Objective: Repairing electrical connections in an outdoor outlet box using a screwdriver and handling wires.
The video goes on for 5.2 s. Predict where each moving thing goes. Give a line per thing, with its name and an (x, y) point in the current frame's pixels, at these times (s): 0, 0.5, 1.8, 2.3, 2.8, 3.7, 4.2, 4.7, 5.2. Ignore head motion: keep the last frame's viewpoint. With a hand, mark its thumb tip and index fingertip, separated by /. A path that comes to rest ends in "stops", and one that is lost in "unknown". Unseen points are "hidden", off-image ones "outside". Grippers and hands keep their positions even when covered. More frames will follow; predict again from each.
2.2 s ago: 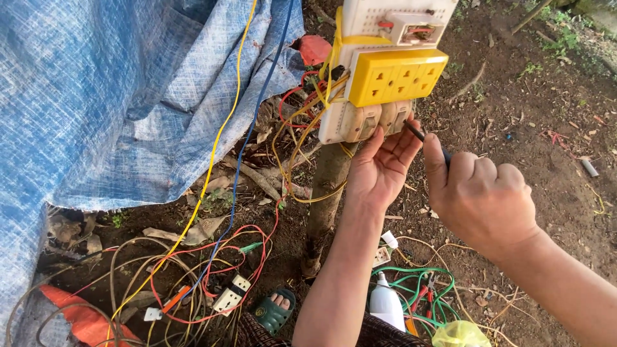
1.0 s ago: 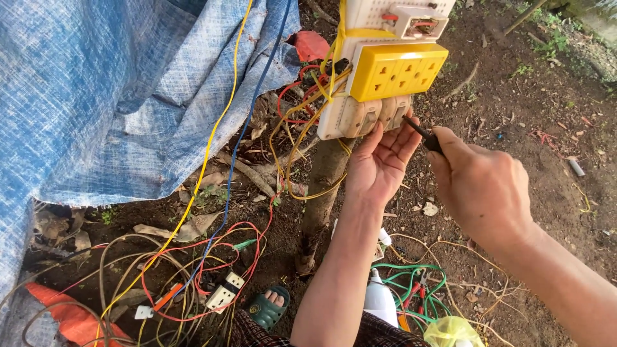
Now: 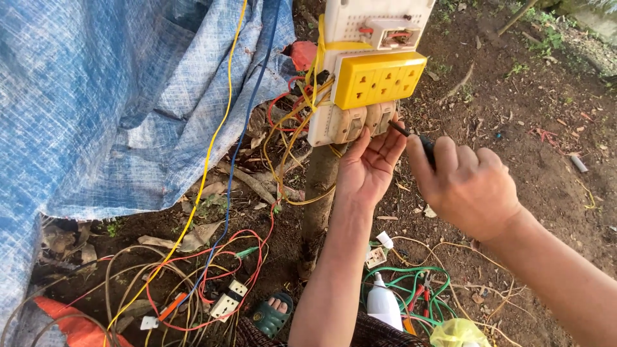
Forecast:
black-handled screwdriver: (424, 145) (422, 145) (402, 137) (399, 130) (435, 142) (408, 141) (398, 131) (393, 128) (420, 189)
left hand: (370, 130)/(384, 120) (371, 128)/(384, 118) (371, 130)/(380, 118) (371, 129)/(380, 118) (370, 131)/(382, 123) (367, 129)/(379, 116) (365, 129)/(380, 124) (364, 130)/(374, 129) (366, 135)/(367, 130)
right hand: (430, 151)/(415, 137) (428, 160)/(408, 140) (415, 149)/(404, 129) (419, 151)/(408, 126) (434, 148)/(419, 124) (402, 152)/(398, 130) (409, 145)/(400, 132) (409, 160)/(400, 137) (411, 171)/(414, 144)

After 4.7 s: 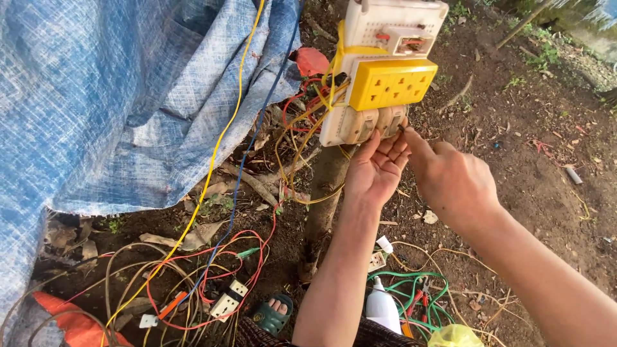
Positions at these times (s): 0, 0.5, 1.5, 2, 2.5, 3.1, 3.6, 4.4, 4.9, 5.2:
black-handled screwdriver: (405, 132) (429, 190) (401, 238) (388, 230) (390, 224) outside outside (459, 339) outside outside
left hand: (375, 134)/(384, 133) (377, 138)/(378, 133) (404, 316)/(398, 287) unknown
right hand: (420, 163)/(411, 140) (422, 173)/(425, 147) (403, 221)/(395, 211) (393, 211)/(383, 205) (399, 206)/(386, 202) outside unknown

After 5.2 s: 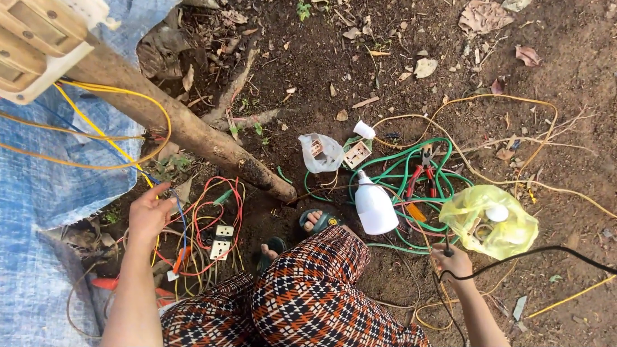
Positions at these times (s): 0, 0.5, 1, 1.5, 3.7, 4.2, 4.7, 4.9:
black-handled screwdriver: (447, 250) (431, 253) (407, 245) (411, 246) (401, 150) (375, 149) (334, 147) (294, 179)
pale yellow wire with black taped end: (455, 146) (455, 146) (455, 146) (455, 146) (455, 146) (448, 136) (417, 114) (388, 149)
left hand: (172, 200)/(167, 184) (171, 207)/(167, 188) (168, 201)/(165, 188) (150, 212)/(142, 196) unknown
right hand: (433, 251)/(434, 246) (418, 252)/(418, 246) (396, 249)/(393, 243) (397, 251)/(396, 248) (388, 150)/(393, 150) (332, 174)/(341, 179) (318, 126)/(321, 135) (281, 147)/(290, 159)

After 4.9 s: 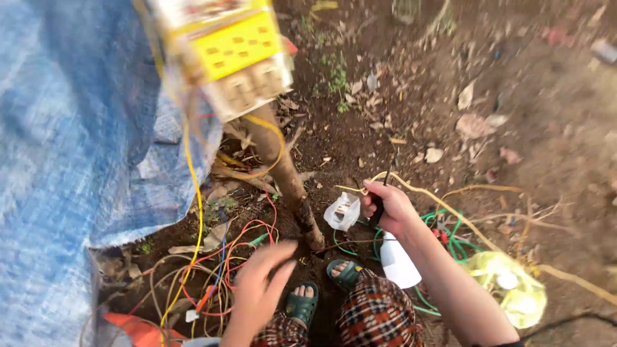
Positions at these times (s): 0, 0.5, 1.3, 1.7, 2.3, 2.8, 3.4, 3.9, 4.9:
black-handled screwdriver: (377, 207) (381, 255) (498, 299) (489, 290) hidden hidden (487, 252) stops
pale yellow wire with black taped end: (439, 200) (440, 260) (437, 219) (457, 202) (414, 231) (404, 200) (407, 202) (412, 202) (412, 208)
left hand: (292, 265)/(295, 247) (371, 240)/(377, 233) (388, 191)/(391, 190) (410, 177)/(414, 179) (431, 183)/(436, 185) (407, 174)/(415, 176) (407, 168)/(413, 172) (412, 170)/(418, 178) (422, 174)/(427, 176)
right hand: (366, 186)/(372, 194) (374, 214)/(367, 226) (494, 287)/(499, 282) (493, 275)/(506, 269) (450, 160)/(445, 166) (417, 169)/(408, 163) (422, 164)/(413, 166) (419, 167)/(413, 167) (432, 168)/(423, 172)

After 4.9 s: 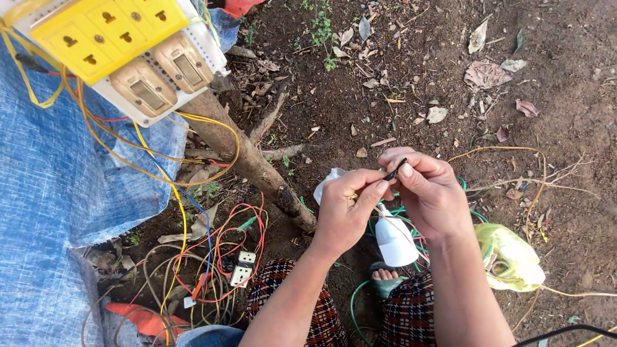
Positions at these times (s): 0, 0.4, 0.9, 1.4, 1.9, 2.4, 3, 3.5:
pale yellow wire with black taped end: (382, 210) (374, 214) (372, 216) stops
left hand: (386, 180)/(394, 181) (379, 175)/(384, 177) (377, 175)/(381, 174) (380, 175)/(380, 171) (369, 168)/(373, 166) (370, 168)/(374, 167) (366, 164)/(371, 164) (373, 170)/(375, 167)
right hand: (401, 166)/(390, 171) (398, 166)/(388, 167) (386, 173)/(384, 164) (384, 171)/(385, 163) (377, 166)/(377, 161) (382, 161)/(377, 161) (378, 160)/(374, 160) (385, 164)/(380, 167)

